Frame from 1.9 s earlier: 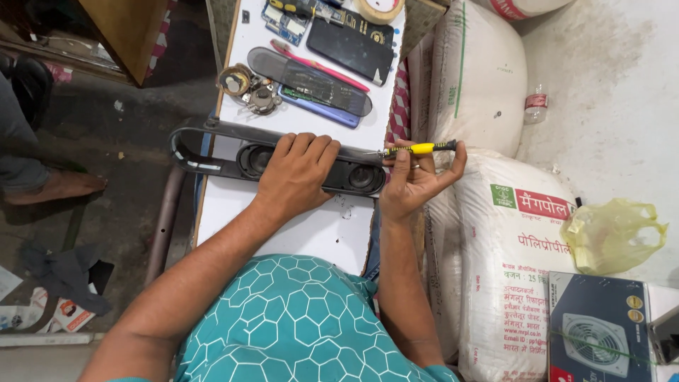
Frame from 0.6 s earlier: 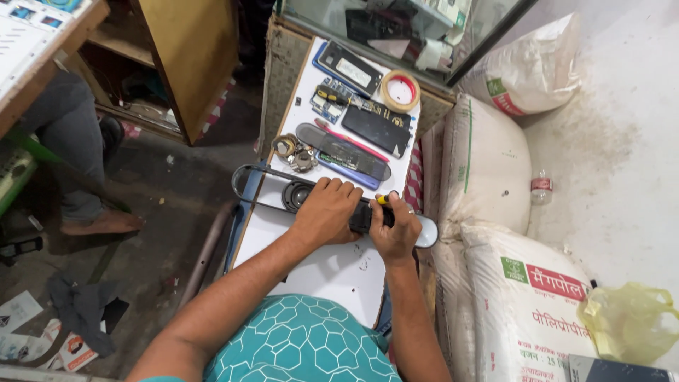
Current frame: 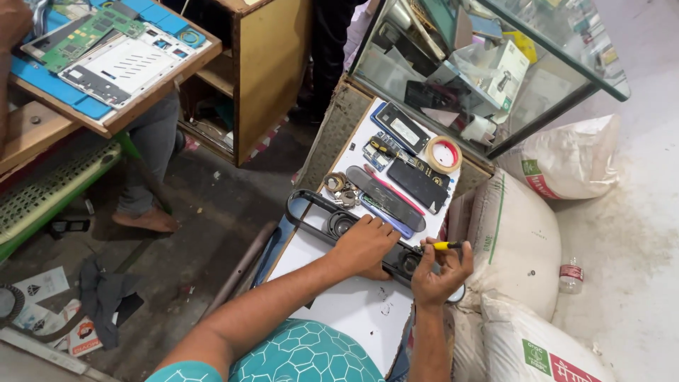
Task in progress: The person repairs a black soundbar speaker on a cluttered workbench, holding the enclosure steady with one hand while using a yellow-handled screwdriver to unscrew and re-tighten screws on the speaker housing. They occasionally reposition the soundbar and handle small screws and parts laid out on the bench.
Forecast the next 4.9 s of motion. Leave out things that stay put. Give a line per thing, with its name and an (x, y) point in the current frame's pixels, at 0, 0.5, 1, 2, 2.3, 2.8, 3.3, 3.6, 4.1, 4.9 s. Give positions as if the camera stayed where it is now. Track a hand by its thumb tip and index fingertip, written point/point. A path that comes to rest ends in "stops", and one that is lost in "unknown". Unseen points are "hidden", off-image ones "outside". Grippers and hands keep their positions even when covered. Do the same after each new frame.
yellow-handled screwdriver: (438, 246) (429, 245) (429, 247) (458, 252) (459, 252) (459, 252) (458, 252) (453, 251) (446, 251) (441, 243)
right hand: (430, 243)/(467, 239) (421, 241)/(454, 233) (422, 243)/(455, 236) (452, 248)/(495, 245) (453, 248)/(494, 246) (454, 248)/(496, 245) (451, 246)/(494, 243) (447, 247)/(489, 242) (438, 247)/(480, 239) (433, 244)/(473, 233)

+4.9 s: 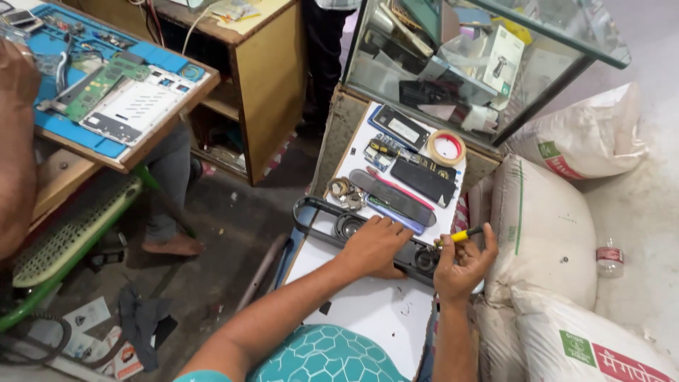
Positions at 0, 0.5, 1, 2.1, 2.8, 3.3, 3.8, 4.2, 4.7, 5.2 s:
yellow-handled screwdriver: (457, 238) (458, 243) (457, 241) (460, 264) (428, 277) (428, 273) (433, 272) (425, 262) stops
left hand: (402, 280)/(414, 231) (401, 281)/(411, 234) (401, 281)/(410, 236) (401, 282)/(408, 238) (407, 291)/(416, 244) (405, 285)/(417, 241) (411, 291)/(418, 244) (401, 283)/(408, 236) stops
right hand: (449, 239)/(489, 224) (448, 243)/(487, 230) (449, 242)/(486, 226) (453, 255)/(513, 257) (416, 268)/(443, 265) (417, 267)/(440, 265) (424, 272)/(450, 268) (416, 264)/(439, 256) (423, 263)/(447, 257) (424, 267)/(441, 259)

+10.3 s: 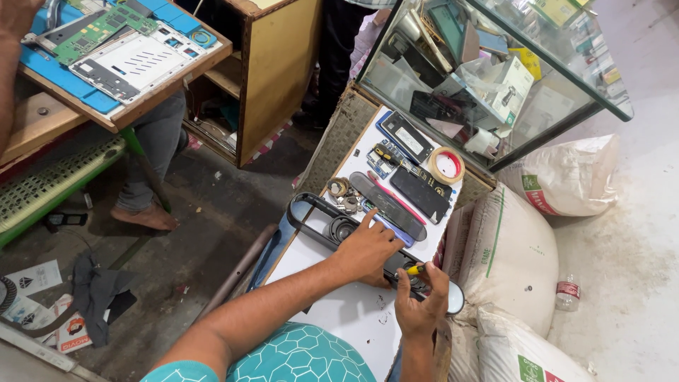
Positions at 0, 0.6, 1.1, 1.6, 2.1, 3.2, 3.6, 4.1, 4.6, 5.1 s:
left hand: (386, 288)/(399, 241) (383, 284)/(401, 242) (377, 284)/(383, 231) stops

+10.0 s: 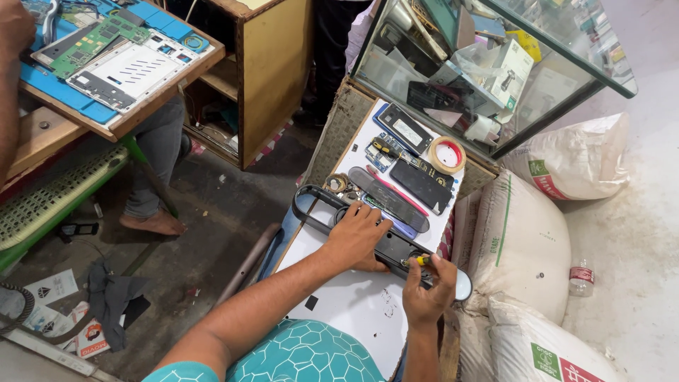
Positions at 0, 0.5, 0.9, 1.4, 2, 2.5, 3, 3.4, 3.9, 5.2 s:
left hand: (385, 272)/(384, 223) (384, 271)/(384, 223) (385, 273)/(383, 223) (385, 275)/(389, 222) (385, 274)/(387, 223) (384, 272)/(385, 220) (396, 272)/(386, 217) stops
right hand: (413, 261)/(435, 257) (414, 262)/(434, 255) (410, 261)/(431, 251) (413, 262)/(433, 254) (415, 259)/(432, 251) (416, 254)/(437, 249) (407, 258)/(430, 245) (410, 248)/(437, 240) (411, 249)/(436, 241) (411, 252)/(430, 246)

